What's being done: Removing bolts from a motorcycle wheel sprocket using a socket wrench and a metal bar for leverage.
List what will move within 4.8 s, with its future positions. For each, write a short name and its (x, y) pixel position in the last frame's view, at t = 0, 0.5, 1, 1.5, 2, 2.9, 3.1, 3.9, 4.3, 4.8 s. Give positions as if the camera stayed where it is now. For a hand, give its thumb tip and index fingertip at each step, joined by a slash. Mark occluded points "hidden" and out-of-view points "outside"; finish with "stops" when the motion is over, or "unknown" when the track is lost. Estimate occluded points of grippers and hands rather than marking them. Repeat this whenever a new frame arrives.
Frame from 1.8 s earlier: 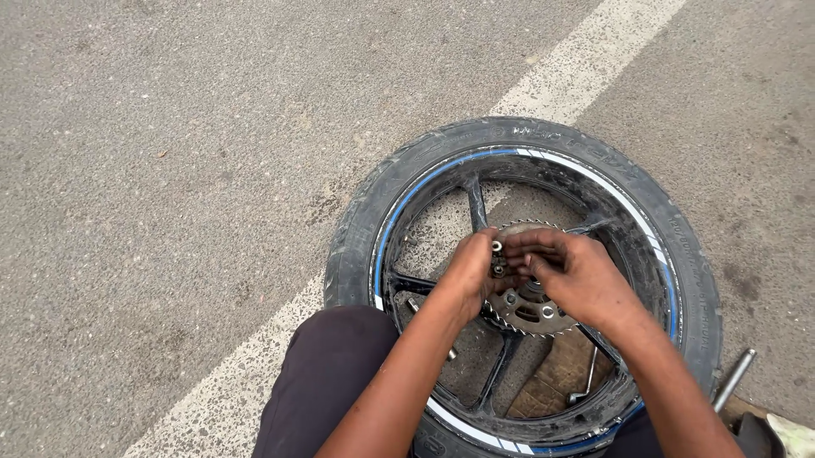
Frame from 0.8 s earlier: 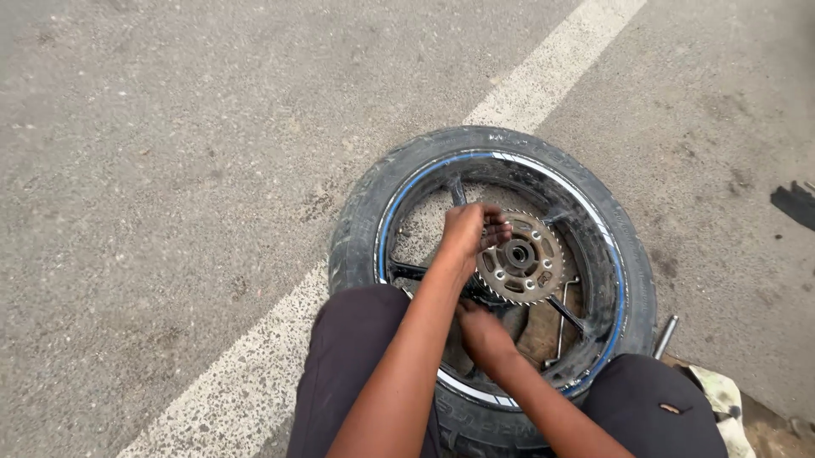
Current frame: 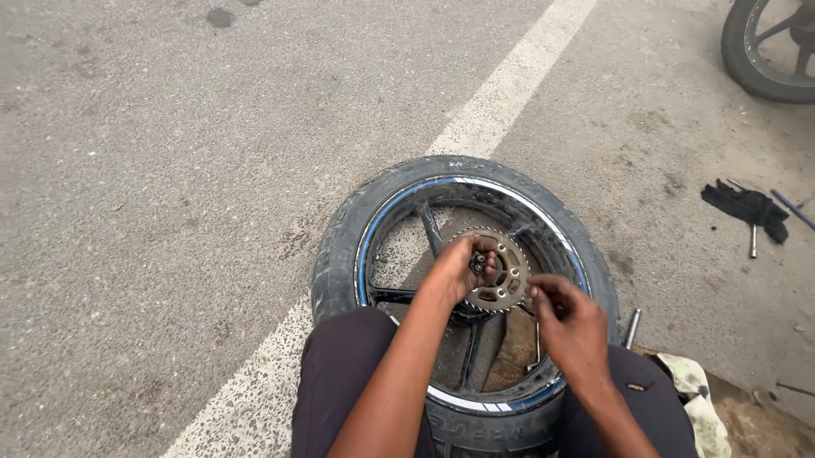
toothed steel sprocket: (490, 271) (490, 271) (490, 271) (490, 271) (490, 271) (490, 271) (475, 284) (472, 277) (477, 267) (477, 269)
left hand: (479, 241)/(491, 247) (465, 345)/(460, 340) (519, 374)/(514, 372) outside/(566, 455) outside/(585, 434) (418, 258)/(414, 253) (432, 264)/(422, 271) (432, 254)/(426, 268) (428, 240)/(431, 256) (435, 239)/(429, 257)
right hand: (532, 292)/(527, 279) (606, 385)/(604, 368) (712, 418)/(704, 405) (735, 422)/(721, 409) (714, 408)/(699, 397) (540, 272)/(532, 272) (523, 269)/(515, 277) (531, 254)/(513, 273) (542, 242)/(527, 263) (540, 241)/(527, 264)

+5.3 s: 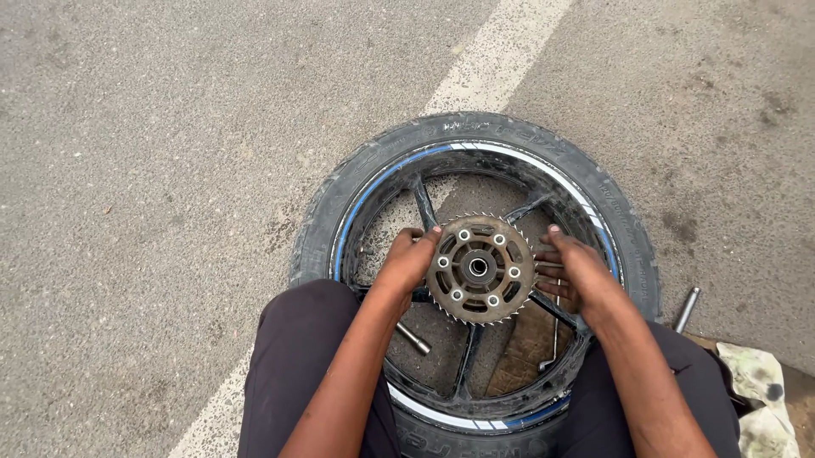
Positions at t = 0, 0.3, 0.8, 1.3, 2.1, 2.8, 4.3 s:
toothed steel sprocket: (479, 268) (480, 267) (487, 271) (481, 265) (466, 255) stops
long-handled socket wrench: outside outside outside outside outside outside (749, 387)
left hand: (435, 224)/(423, 230) (453, 255)/(428, 246) (458, 258)/(432, 245) (457, 262)/(428, 243) (449, 262)/(418, 246) (418, 248)/(402, 247) (437, 251)/(423, 239)
right hand: (559, 225)/(543, 238) (510, 259)/(528, 250) (517, 270)/(535, 252) (510, 263)/(533, 241) (684, 251)/(683, 237) outside (728, 442)/(708, 407)

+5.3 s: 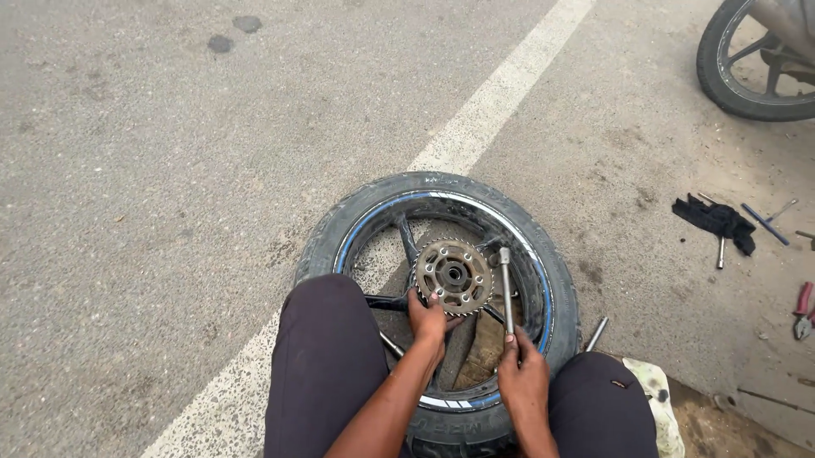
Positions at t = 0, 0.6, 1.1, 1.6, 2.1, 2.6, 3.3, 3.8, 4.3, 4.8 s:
long-handled socket wrench: (508, 312) (502, 329) (504, 325) (501, 296) (482, 302) (500, 294) (520, 305) (522, 316) (510, 301) (501, 319)
left hand: (437, 297)/(421, 287) (439, 299)/(426, 289) (434, 282)/(418, 274) (429, 249)/(426, 249) (427, 248)/(425, 249) (429, 249)/(426, 249) (433, 251)/(426, 254) (437, 249)/(429, 252) (441, 246)/(432, 250) (456, 249)/(444, 250)
right hand: (508, 341)/(512, 332) (508, 345)/(512, 337) (506, 349)/(512, 339) (496, 329)/(502, 315) (490, 325)/(498, 313) (494, 324)/(502, 312) (530, 335)/(506, 320) (535, 350)/(514, 337) (504, 327)/(505, 310) (497, 345)/(502, 328)

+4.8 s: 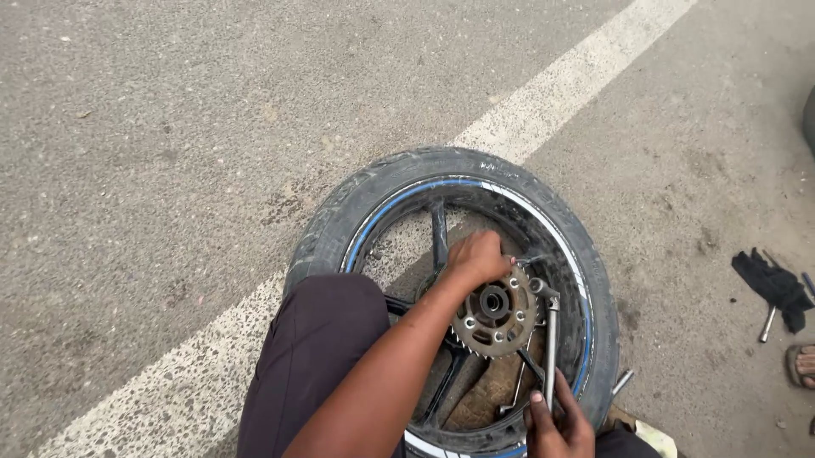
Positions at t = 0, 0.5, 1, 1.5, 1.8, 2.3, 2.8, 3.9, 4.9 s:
long-handled socket wrench: (550, 366) (538, 355) (506, 363) (518, 363) (533, 359) (496, 338) (493, 358) (500, 361) (498, 420)
left hand: (516, 264)/(497, 259) (514, 266)/(497, 261) (509, 268)/(497, 265) (503, 269)/(494, 261) (502, 262)/(492, 257) (502, 242)/(492, 254) (502, 253)/(484, 247) (498, 247)/(478, 246) (469, 307)/(454, 293)
right hand: (539, 396)/(545, 373) (542, 362)/(511, 370) (518, 359)/(495, 377) (518, 363)/(492, 383) (533, 364)/(503, 385) (500, 344)/(480, 370) (501, 367)/(481, 396) (505, 372)/(487, 408) (508, 423)/(485, 451)

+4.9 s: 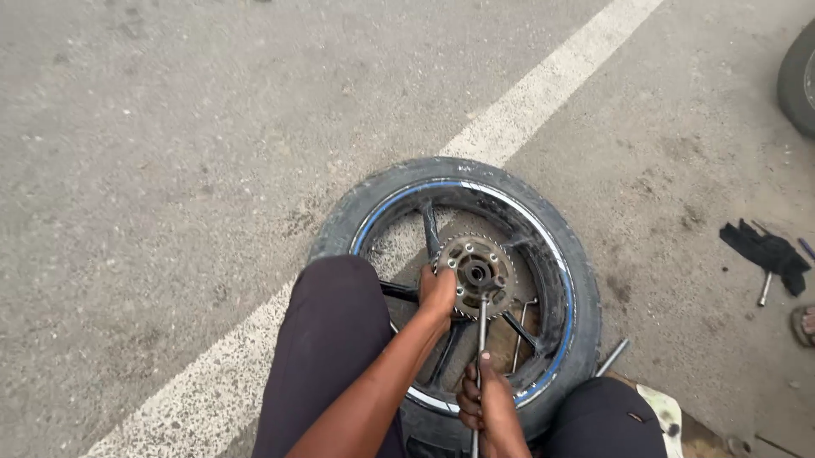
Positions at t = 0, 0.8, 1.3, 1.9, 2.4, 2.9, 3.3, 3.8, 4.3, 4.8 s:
toothed steel sprocket: (475, 276) (475, 276) (472, 283) (471, 276) (486, 276) (486, 277) (480, 280) (481, 275) (485, 290) (499, 273)
long-handled socket wrench: (481, 356) (472, 361) (529, 354) (524, 346) (562, 354) (514, 312) (527, 308) (458, 389) stops
left hand: (453, 275)/(442, 270) (447, 275)/(441, 271) (467, 305)/(443, 304) (459, 302)/(456, 305) (474, 294)/(469, 292) (475, 298)/(469, 293) (471, 296)/(466, 295) (460, 283)/(444, 288) (452, 268)/(443, 270) (467, 246)/(459, 242)
right hand: (493, 362)/(477, 388) (485, 356)/(470, 383) (526, 358)/(514, 387) (532, 350)/(530, 383) (563, 358)/(553, 388) (513, 286)/(503, 297) (523, 293)/(511, 304) (511, 416)/(524, 408) (521, 288)/(515, 286) (540, 275)/(534, 274)

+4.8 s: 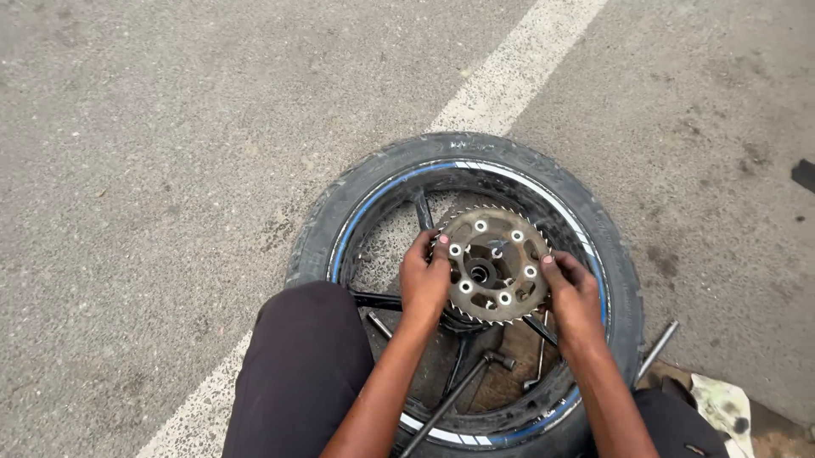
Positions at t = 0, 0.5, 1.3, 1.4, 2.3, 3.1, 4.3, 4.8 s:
toothed steel sprocket: (494, 265) (697, 295) (660, 326) stops
long-handled socket wrench: (446, 405) (446, 405) (446, 405) (446, 405) (459, 396) (586, 336) (504, 256) (525, 251)
left hand: (448, 240)/(441, 234) (520, 318)/(476, 240) (506, 323)/(488, 256) (504, 323)/(486, 257) (501, 326)/(497, 255) (478, 321)/(452, 234) (475, 303)/(452, 231) (473, 305)/(450, 229)
right hand: (545, 263)/(539, 261) (724, 324)/(717, 320) (639, 301)/(627, 292) (633, 297)/(620, 291) (498, 330)/(510, 348) (662, 243)/(634, 281) (543, 224)/(538, 266) (558, 224)/(545, 261)

